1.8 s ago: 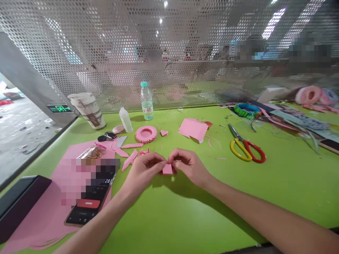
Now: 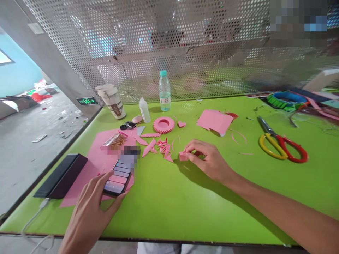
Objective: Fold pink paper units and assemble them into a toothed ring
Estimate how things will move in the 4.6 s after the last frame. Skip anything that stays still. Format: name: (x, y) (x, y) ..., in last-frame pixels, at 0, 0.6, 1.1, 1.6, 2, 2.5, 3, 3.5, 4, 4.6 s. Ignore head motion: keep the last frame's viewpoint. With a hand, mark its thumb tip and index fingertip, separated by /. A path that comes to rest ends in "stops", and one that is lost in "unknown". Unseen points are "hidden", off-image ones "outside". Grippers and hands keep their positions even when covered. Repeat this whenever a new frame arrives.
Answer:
left hand: (122, 189)/(113, 173) (137, 188)/(135, 170) (178, 152)/(185, 146) (180, 159)/(185, 156) (180, 158)/(185, 161) stops
right hand: (186, 153)/(186, 159) (185, 155)/(184, 160) (188, 149)/(191, 154) (185, 157)/(189, 160) (186, 155)/(188, 159) (185, 155)/(188, 158) stops

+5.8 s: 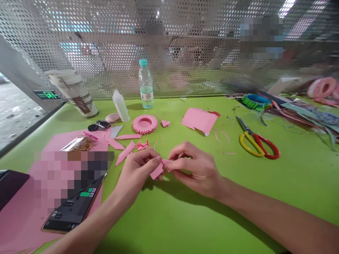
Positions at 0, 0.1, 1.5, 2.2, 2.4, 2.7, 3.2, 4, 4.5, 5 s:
small folded pink paper unit: (158, 169) (159, 169) (168, 174) (168, 172) (170, 158) (168, 161) stops
left hand: (165, 157)/(163, 165) (164, 157)/(163, 164) (165, 171)/(166, 177) (160, 169)/(162, 172) (156, 180)/(160, 186) (81, 236)/(93, 218) unknown
right hand: (171, 168)/(166, 171) (171, 171)/(166, 166) (170, 168)/(176, 178) (171, 161)/(176, 171) (176, 151)/(180, 161) (174, 153)/(180, 164) stops

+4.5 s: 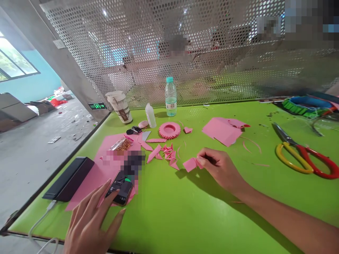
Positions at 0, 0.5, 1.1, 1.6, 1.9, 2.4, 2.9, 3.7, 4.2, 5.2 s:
left hand: (118, 206)/(117, 193) (127, 192)/(121, 172) (181, 171)/(182, 164) (187, 165)/(188, 173) (183, 162)/(187, 168) (184, 164)/(186, 170) (186, 160)/(190, 160) (189, 159)/(187, 160) (193, 164)/(194, 167) (199, 169)/(194, 169)
right hand: (196, 157)/(200, 167) (196, 158)/(200, 167) (195, 161)/(199, 169) (194, 164)/(197, 172) (195, 161)/(197, 169) (192, 164)/(198, 171) (190, 162)/(193, 170) (193, 160)/(194, 166) (196, 164)/(196, 168) (194, 164)/(195, 171)

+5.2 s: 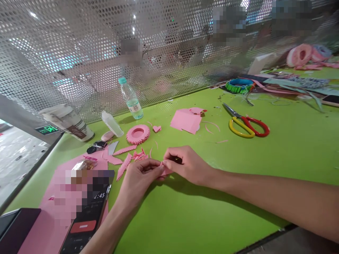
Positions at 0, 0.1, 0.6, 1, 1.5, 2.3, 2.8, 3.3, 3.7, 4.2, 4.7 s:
left hand: (169, 167)/(166, 168) (169, 167)/(166, 169) (167, 176)/(168, 176) (166, 172)/(168, 173) (161, 172)/(164, 174) (162, 163)/(164, 171) (163, 163)/(163, 172) (160, 161)/(158, 176) (161, 162)/(159, 173) (161, 164)/(160, 176) (160, 162)/(160, 172)
right hand: (164, 163)/(167, 170) (164, 164)/(167, 171) (166, 169)/(169, 174) (163, 164)/(170, 173) (163, 162)/(170, 171) (162, 160)/(165, 166) (161, 168)/(166, 173) (160, 170)/(167, 174) (162, 167)/(168, 174) (164, 170)/(170, 175) (162, 171)/(172, 174)

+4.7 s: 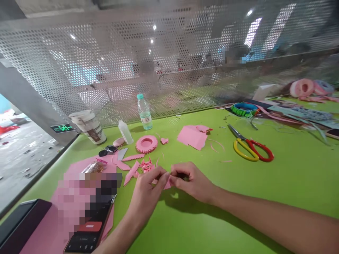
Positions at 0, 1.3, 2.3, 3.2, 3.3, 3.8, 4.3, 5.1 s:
small folded pink paper unit: (169, 183) (167, 181) (164, 184) (166, 179) (166, 179) (177, 194) (163, 182) (167, 175)
left hand: (168, 173)/(166, 183) (168, 173)/(166, 170) (165, 178)/(164, 169) (168, 175)/(167, 171) (168, 175)/(168, 172) (179, 195)/(177, 193) (165, 171)/(163, 169) (169, 173)/(167, 173)
right hand: (168, 182)/(177, 187) (170, 173)/(171, 172) (165, 188)/(169, 188) (166, 178)/(173, 182) (167, 177)/(173, 181) (177, 193)/(185, 193) (171, 178)/(169, 181) (169, 174)/(173, 174)

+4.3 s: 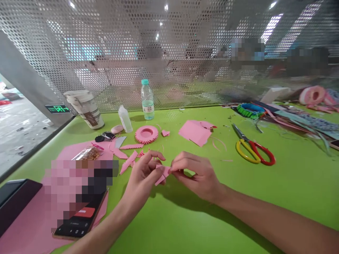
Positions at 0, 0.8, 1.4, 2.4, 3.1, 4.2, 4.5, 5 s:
small folded pink paper unit: (163, 174) (167, 168) (168, 167) (167, 171) (174, 168) (174, 169) (171, 166) (173, 169)
left hand: (165, 164)/(163, 161) (170, 166)/(168, 166) (172, 167)/(166, 159) (167, 165)/(166, 159) (173, 173)/(170, 170) (167, 174)/(172, 177) (170, 168)/(168, 171) (172, 168)/(166, 164)
right hand: (172, 171)/(169, 174) (169, 167)/(173, 167) (173, 166)/(173, 165) (168, 166)/(181, 179) (174, 164)/(182, 177) (172, 165)/(179, 177) (172, 166)/(177, 178) (168, 172)/(177, 179)

